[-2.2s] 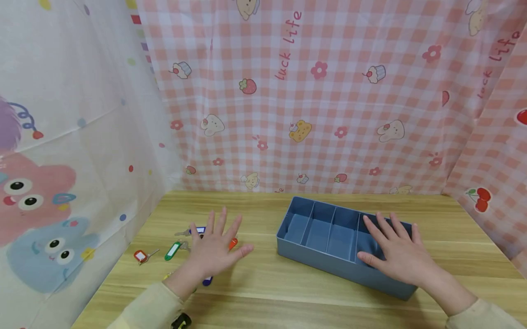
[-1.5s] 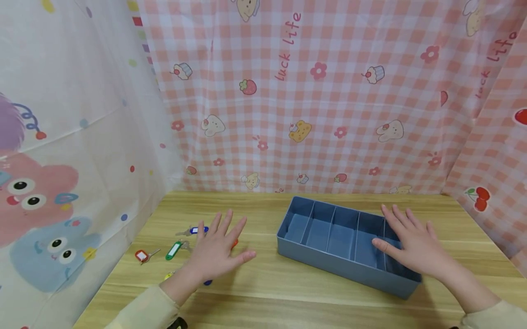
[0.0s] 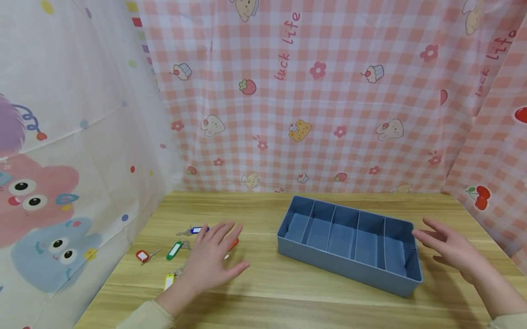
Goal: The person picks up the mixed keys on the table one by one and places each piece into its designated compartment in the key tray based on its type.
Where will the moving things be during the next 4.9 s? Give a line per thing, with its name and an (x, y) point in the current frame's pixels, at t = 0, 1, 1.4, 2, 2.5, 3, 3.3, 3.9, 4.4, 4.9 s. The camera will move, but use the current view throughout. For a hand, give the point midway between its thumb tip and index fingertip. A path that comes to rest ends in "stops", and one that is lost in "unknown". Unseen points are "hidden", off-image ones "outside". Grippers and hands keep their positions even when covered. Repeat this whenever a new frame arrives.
blue five-compartment tray: (348, 244) (348, 244) (347, 245) (338, 244) (326, 243) (315, 243) (311, 243) (306, 245) stops
left hand: (245, 240) (234, 242) (227, 239) (214, 235) (204, 233) (193, 233) (183, 233) (163, 233) (154, 240) (150, 249)
right hand: (411, 223) (407, 229) (407, 233) (394, 230) (380, 227) (369, 225) (364, 224) (358, 224) stops

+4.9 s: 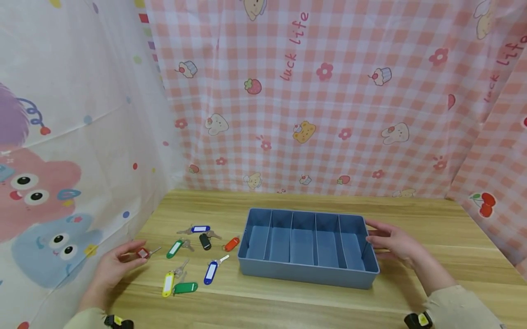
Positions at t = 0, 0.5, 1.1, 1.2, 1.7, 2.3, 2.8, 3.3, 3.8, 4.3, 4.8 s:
key with red tag: (145, 252) (145, 253) (147, 254) (148, 254) (149, 255) (152, 254) (159, 249) (163, 244) (174, 239) (187, 237) (206, 234)
left hand: (151, 247) (148, 252) (151, 252) (151, 253) (151, 253) (154, 246) (156, 238) (164, 232) (174, 227) (187, 223) (205, 220)

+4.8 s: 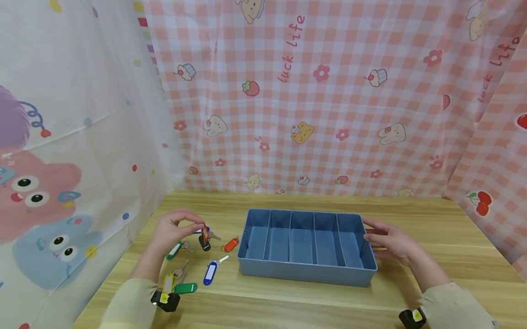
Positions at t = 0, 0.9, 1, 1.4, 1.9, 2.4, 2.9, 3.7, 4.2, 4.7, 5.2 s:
key with red tag: (205, 234) (246, 233) (250, 233) (264, 237) (289, 240) (310, 245) (328, 247) (349, 243) (353, 239) (354, 234) (352, 233)
left hand: (205, 221) (245, 220) (249, 220) (263, 224) (288, 227) (309, 230) (327, 233) (348, 229) (354, 224) (355, 220) (354, 219)

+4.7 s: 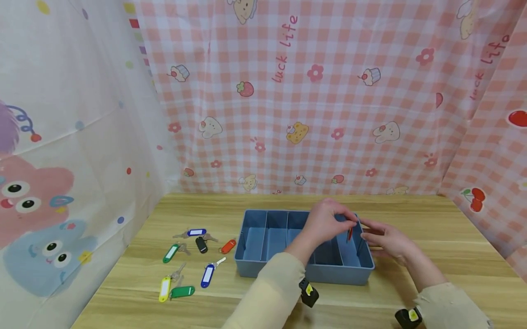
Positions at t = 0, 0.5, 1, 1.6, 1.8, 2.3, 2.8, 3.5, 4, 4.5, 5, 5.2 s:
left hand: (351, 219) (350, 218) (353, 216) (355, 221) (352, 222) (342, 224) (329, 226) (301, 218) (280, 214) (261, 215) (249, 220) (243, 223)

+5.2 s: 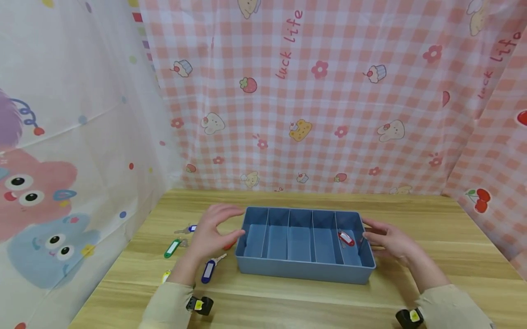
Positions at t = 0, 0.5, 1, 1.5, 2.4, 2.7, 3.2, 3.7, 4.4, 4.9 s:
left hand: (245, 220) (230, 228) (224, 233) (223, 238) (223, 243) (222, 243) (222, 243) (223, 243) (223, 242) (223, 238)

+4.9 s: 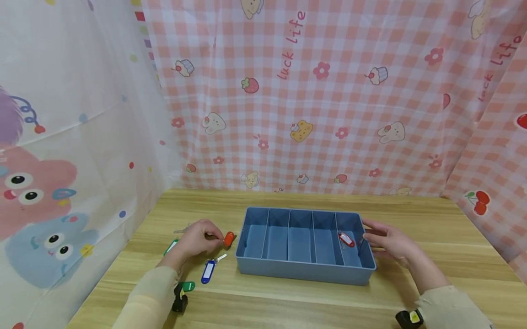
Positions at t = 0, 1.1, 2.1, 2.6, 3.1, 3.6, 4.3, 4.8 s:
key with orange tag: (228, 239) (220, 232) (225, 225) (227, 222) (236, 219) (246, 220) (261, 222) (274, 224)
left hand: (223, 238) (218, 222) (222, 215) (225, 212) (233, 209) (243, 209) (258, 211) (271, 213)

